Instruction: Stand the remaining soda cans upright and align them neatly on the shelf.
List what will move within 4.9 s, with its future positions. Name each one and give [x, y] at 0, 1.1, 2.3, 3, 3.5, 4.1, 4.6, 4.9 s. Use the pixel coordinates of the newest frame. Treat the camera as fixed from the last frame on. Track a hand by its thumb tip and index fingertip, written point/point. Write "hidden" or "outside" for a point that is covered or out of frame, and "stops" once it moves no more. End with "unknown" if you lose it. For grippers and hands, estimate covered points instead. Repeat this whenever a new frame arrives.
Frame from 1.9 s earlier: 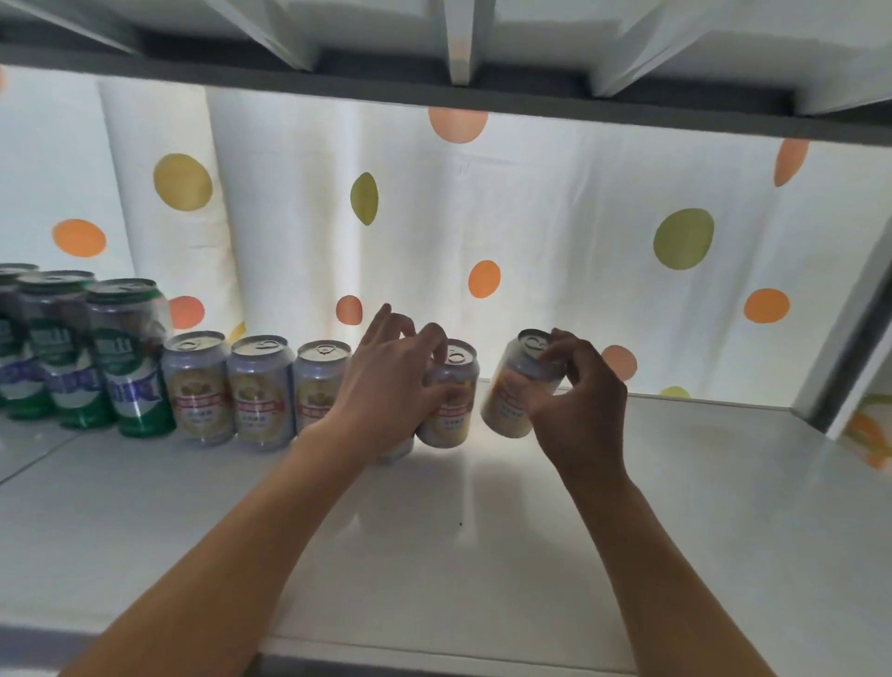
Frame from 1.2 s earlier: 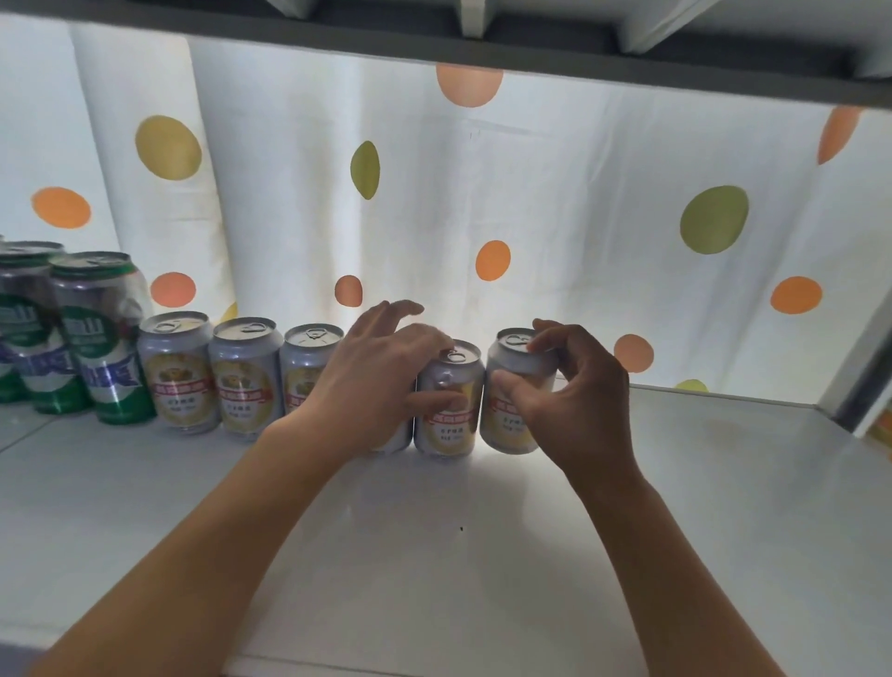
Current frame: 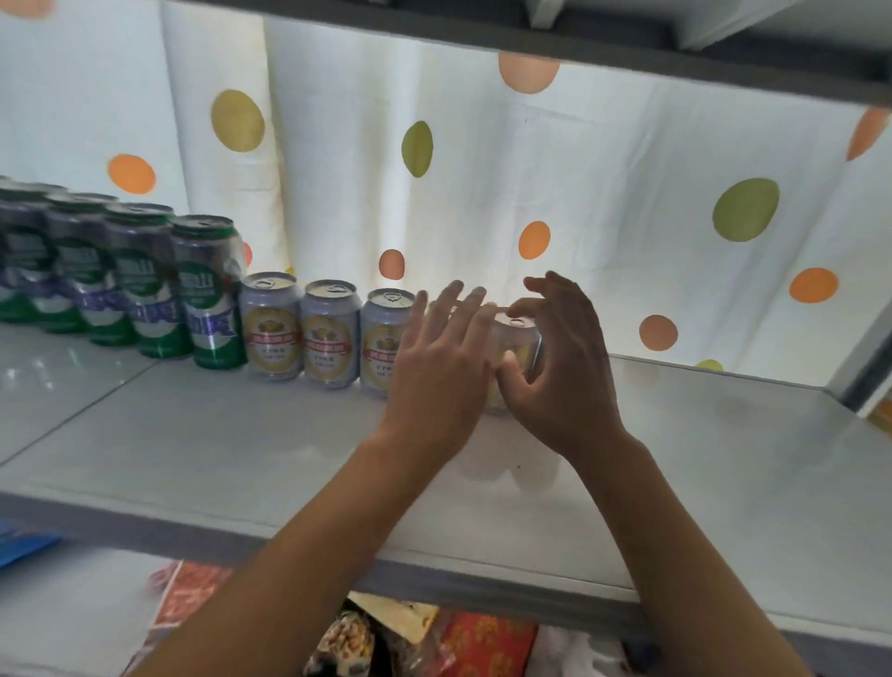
left hand: [481, 344]/[485, 316] outside outside outside outside outside unknown
right hand: [508, 356]/[511, 314] outside outside outside outside outside unknown

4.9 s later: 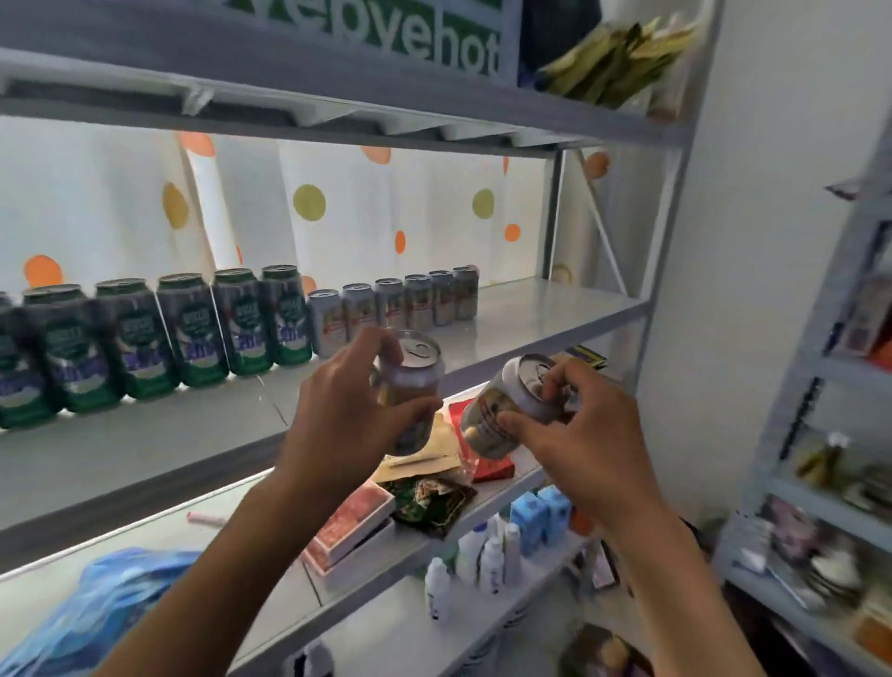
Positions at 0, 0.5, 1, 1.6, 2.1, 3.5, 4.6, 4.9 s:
short silver and gold can: [408, 392] [485, 309] [492, 255] [513, 246] [500, 267] [497, 280] hidden hidden
short silver and gold can: [509, 406] [540, 308] [541, 258] [555, 244] [537, 252] [514, 276] hidden hidden
left hand: [442, 409]/[401, 364] [505, 315]/[473, 290] [499, 249]/[473, 238] [521, 240]/[499, 233] [505, 262]/[489, 254] [505, 274]/[486, 268] [253, 407]/[207, 382] outside
right hand: [499, 416]/[541, 405] [531, 322]/[559, 310] [530, 271]/[547, 252] [541, 257]/[554, 244] [526, 262]/[539, 251] [509, 279]/[513, 267] [274, 358]/[235, 343] outside

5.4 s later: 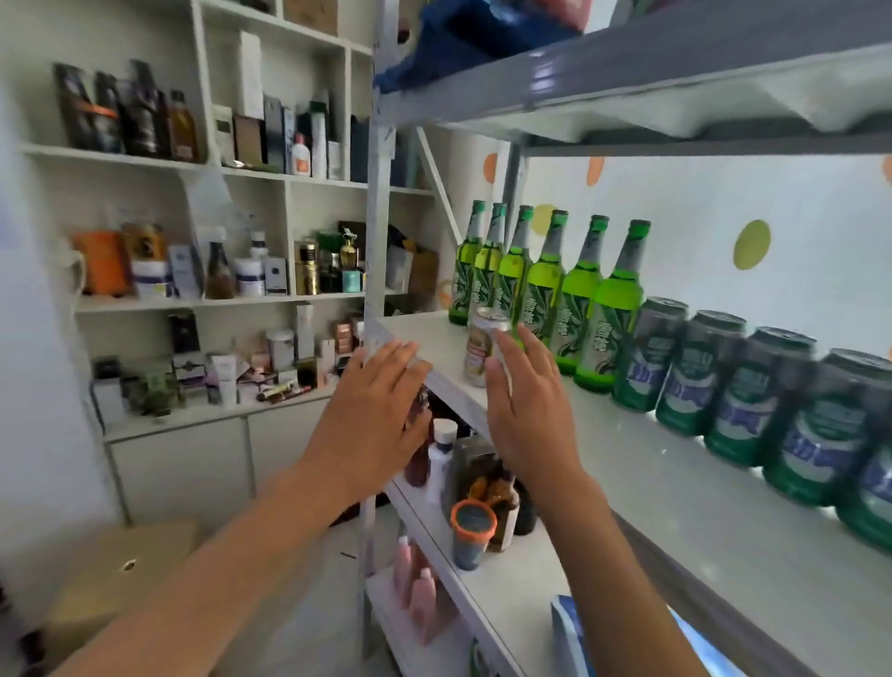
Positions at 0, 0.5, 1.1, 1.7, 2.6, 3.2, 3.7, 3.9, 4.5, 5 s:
short silver and gold can: [485, 346] [485, 346] [486, 349] [487, 350] outside hidden hidden hidden hidden hidden
left hand: [429, 408]/[422, 367] [423, 349]/[423, 322] [449, 361]/[458, 353] [450, 378]/[456, 345] outside unknown
right hand: [491, 360]/[494, 326] [474, 326]/[490, 304] [470, 325]/[474, 313] [457, 333]/[482, 329] unknown

